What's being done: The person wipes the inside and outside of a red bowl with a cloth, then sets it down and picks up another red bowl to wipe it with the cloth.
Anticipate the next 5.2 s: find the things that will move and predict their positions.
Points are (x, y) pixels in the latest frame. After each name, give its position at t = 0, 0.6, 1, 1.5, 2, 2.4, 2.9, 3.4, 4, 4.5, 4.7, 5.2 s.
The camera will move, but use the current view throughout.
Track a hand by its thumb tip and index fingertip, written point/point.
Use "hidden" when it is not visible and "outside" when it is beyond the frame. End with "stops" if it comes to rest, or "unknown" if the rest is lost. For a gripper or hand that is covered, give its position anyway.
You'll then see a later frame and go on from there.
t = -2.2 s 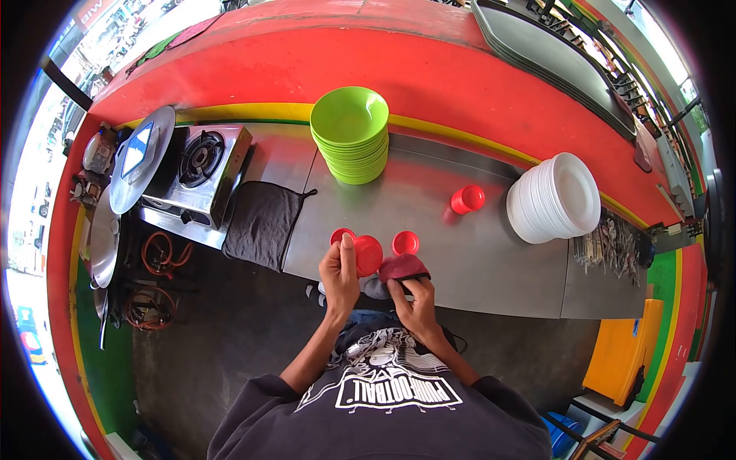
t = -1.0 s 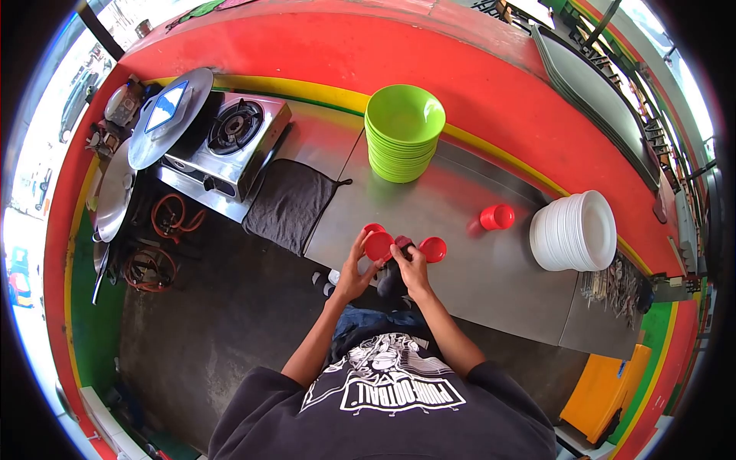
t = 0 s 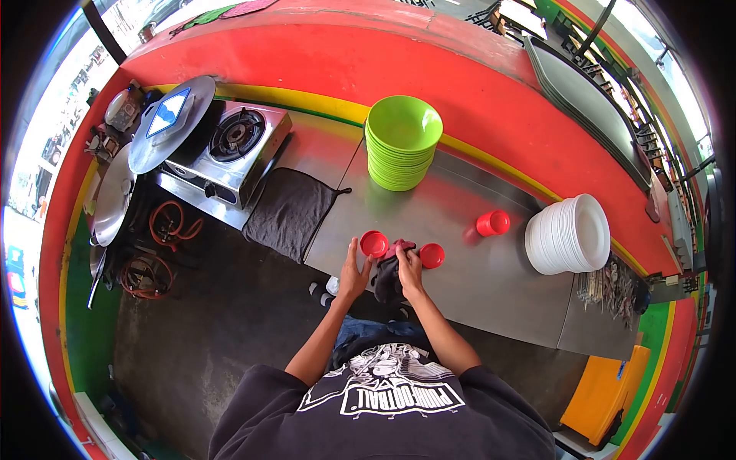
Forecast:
maroon and black cloth: (390, 273) (418, 289) (448, 287) (447, 274) (447, 274) (447, 274) (446, 277) (443, 301) (450, 306) (439, 291) (437, 299) (445, 290)
small red bowl: (431, 255) (431, 255) (431, 255) (431, 255) (432, 255) (431, 256) (435, 259) (428, 287) (423, 286) (423, 289) (426, 290) (432, 288)
left hand: (371, 258)/(354, 238) (387, 259)/(389, 251) (419, 262)/(416, 254) (422, 266)/(420, 246) (426, 270)/(420, 245) (425, 273)/(421, 246) (426, 268)/(421, 246) (423, 264)/(440, 281) (413, 264)/(433, 280) (421, 270)/(435, 288) (428, 276)/(428, 291) (432, 280)/(429, 288)
right hand: (399, 246)/(396, 257) (445, 267)/(425, 266) (473, 269)/(463, 268) (444, 262)/(444, 270) (444, 260)/(448, 271) (443, 260)/(448, 272) (446, 265)/(447, 274) (442, 288)/(441, 283) (445, 293)/(445, 290) (428, 314)/(427, 306) stops

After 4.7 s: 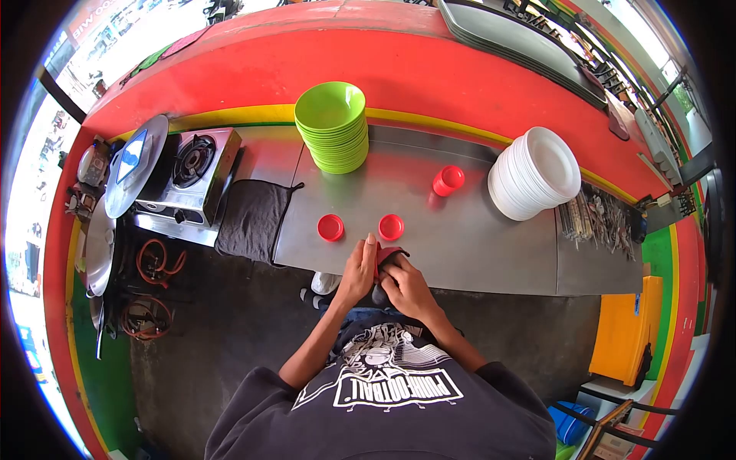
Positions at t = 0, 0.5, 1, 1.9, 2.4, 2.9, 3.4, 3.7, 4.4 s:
maroon and black cloth: (388, 259) (394, 248) (402, 247) (406, 234) (407, 231) (402, 244) (408, 237) (400, 257) (398, 268)
small red bowl: (377, 253) (381, 248) (392, 242) (391, 236) (392, 232) (373, 231) (389, 242) (390, 249) (390, 265)
left hand: (370, 237)/(379, 254) (373, 238)/(376, 250) (386, 235)/(395, 236) (382, 230)/(395, 228) (389, 233)/(395, 227) (354, 212)/(375, 213) (373, 217)/(390, 242) (398, 227)/(387, 252) (394, 232)/(388, 259)
right hand: (383, 276)/(381, 272) (383, 276)/(382, 267) (396, 258)/(395, 252) (396, 243)/(400, 240) (392, 243)/(397, 243) (404, 253)/(404, 251) (404, 247)/(409, 242) (401, 253)/(400, 251) (400, 260)/(390, 253)

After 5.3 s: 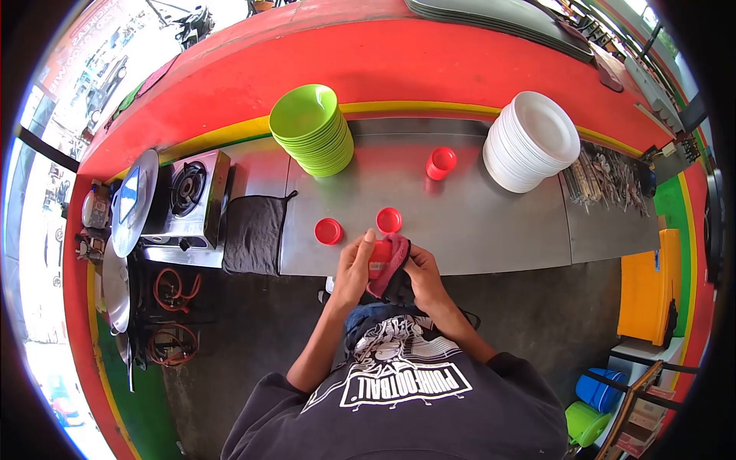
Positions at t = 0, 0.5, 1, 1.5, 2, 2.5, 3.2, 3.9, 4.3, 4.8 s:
maroon and black cloth: (394, 264) (390, 264) (377, 248) (355, 246) (352, 246) (346, 243) (416, 234) (408, 227) stops
small red bowl: (379, 256) (379, 263) (363, 248) (338, 249) (331, 235) (325, 230) stops
left hand: (368, 231)/(382, 251) (377, 238)/(379, 255) (358, 232)/(358, 238) (335, 241)/(334, 246) (339, 247)/(322, 231) (333, 242)/(314, 226) (353, 224)/(351, 218) (372, 228)/(371, 212) (380, 226)/(375, 209) (379, 214)/(376, 209)
right hand: (395, 254)/(385, 246) (389, 254)/(380, 250) (375, 241)/(368, 238) (353, 242)/(350, 242) (350, 235)/(347, 235) (341, 232)/(340, 234) (433, 214)/(418, 220) (407, 212)/(408, 226) (407, 214)/(403, 225) (412, 211)/(409, 223)

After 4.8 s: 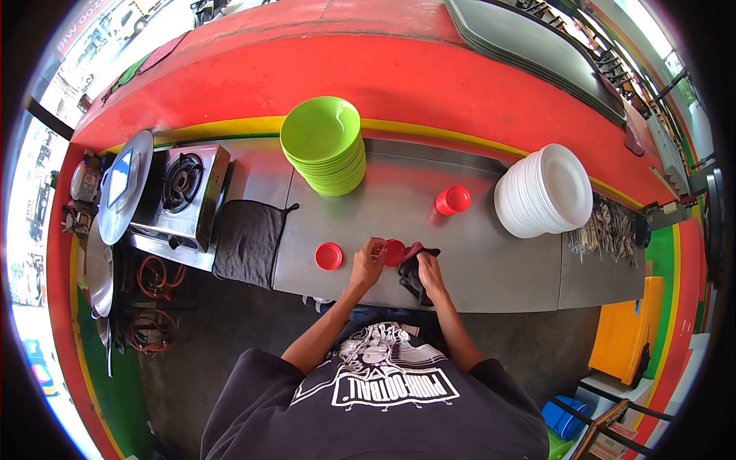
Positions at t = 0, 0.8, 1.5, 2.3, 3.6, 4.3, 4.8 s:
maroon and black cloth: (413, 268) (396, 281) (395, 305) (383, 334) (398, 331) (382, 329) (408, 303)
small red bowl: (392, 252) (384, 260) (381, 281) (360, 322) (382, 329) (379, 316) (392, 292)
left hand: (386, 250)/(383, 243) (382, 245)/(398, 261) (372, 281)/(385, 278) (344, 323)/(356, 319) (379, 330)/(377, 325) (377, 313)/(374, 311) (387, 302)/(383, 298)
right hand: (419, 250)/(415, 261) (382, 305)/(385, 292) (387, 322)/(379, 319) (368, 358)/(366, 344) (389, 330)/(387, 325) (377, 327)/(377, 323) (404, 293)/(402, 300)

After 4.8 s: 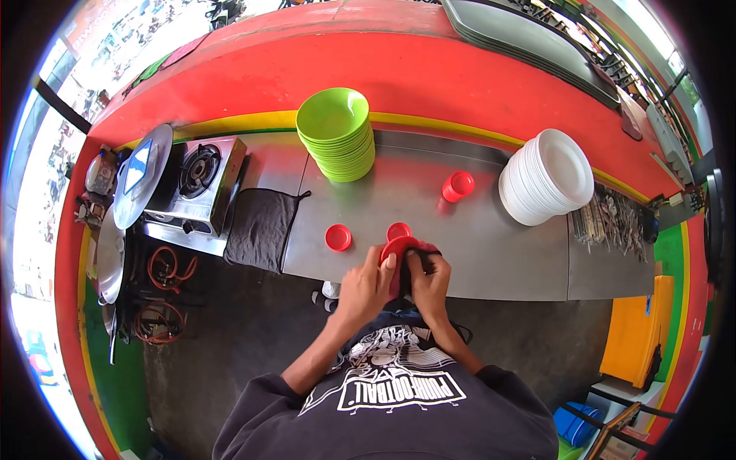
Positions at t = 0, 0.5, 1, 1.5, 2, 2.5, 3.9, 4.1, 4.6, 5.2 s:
maroon and black cloth: (412, 264) (400, 276) (403, 271) (419, 265) (405, 278) (419, 278) (352, 253) (352, 255) (353, 257) (365, 261)
small red bowl: (396, 252) (387, 263) (391, 255) (398, 254) (390, 268) (400, 271) (343, 254) (342, 249) (341, 242) (337, 236)
left hand: (390, 257)/(386, 257) (389, 257)/(375, 260) (390, 254)/(382, 262) (398, 256)/(391, 262) (394, 269)/(381, 271) (402, 261)/(395, 272) (327, 240)/(320, 243) (326, 241)/(319, 244) (325, 237)/(320, 243) (336, 233)/(331, 239)
right hand: (407, 254)/(406, 263) (396, 265)/(398, 266) (403, 260)/(409, 272) (412, 255)/(417, 266) (402, 268)/(410, 274) (417, 271)/(419, 275) (348, 248)/(355, 252) (348, 248)/(355, 250) (351, 245)/(358, 250) (381, 254)/(376, 261)

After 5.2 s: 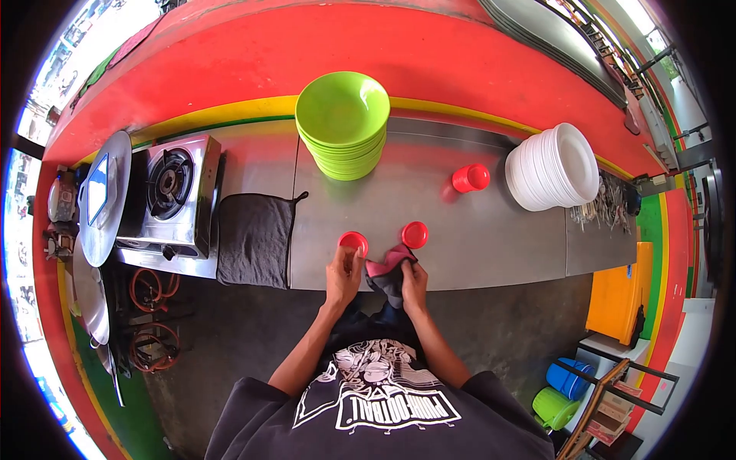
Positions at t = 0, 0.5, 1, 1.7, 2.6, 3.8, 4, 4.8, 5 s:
maroon and black cloth: (389, 271) (426, 270) (420, 264) (423, 260) (424, 264) (391, 266) (367, 266) (344, 271) (342, 278)
small red bowl: (414, 235) (414, 235) (414, 234) (415, 233) (418, 237) (375, 274) (355, 277) hidden hidden
left hand: (361, 251)/(354, 256) (404, 243)/(401, 230) (408, 241)/(406, 225) (408, 242)/(407, 224) (412, 234)/(409, 228) (357, 253)/(386, 259) (336, 250)/(364, 264) (321, 257)/(350, 264) (315, 261)/(341, 268)
right hand: (406, 262)/(401, 269) (445, 252)/(442, 265) (433, 244)/(431, 255) (434, 239)/(437, 252) (436, 242)/(438, 255) (383, 271)/(390, 278) (364, 265)/(375, 272) (342, 295)/(341, 284) (342, 303)/(342, 291)

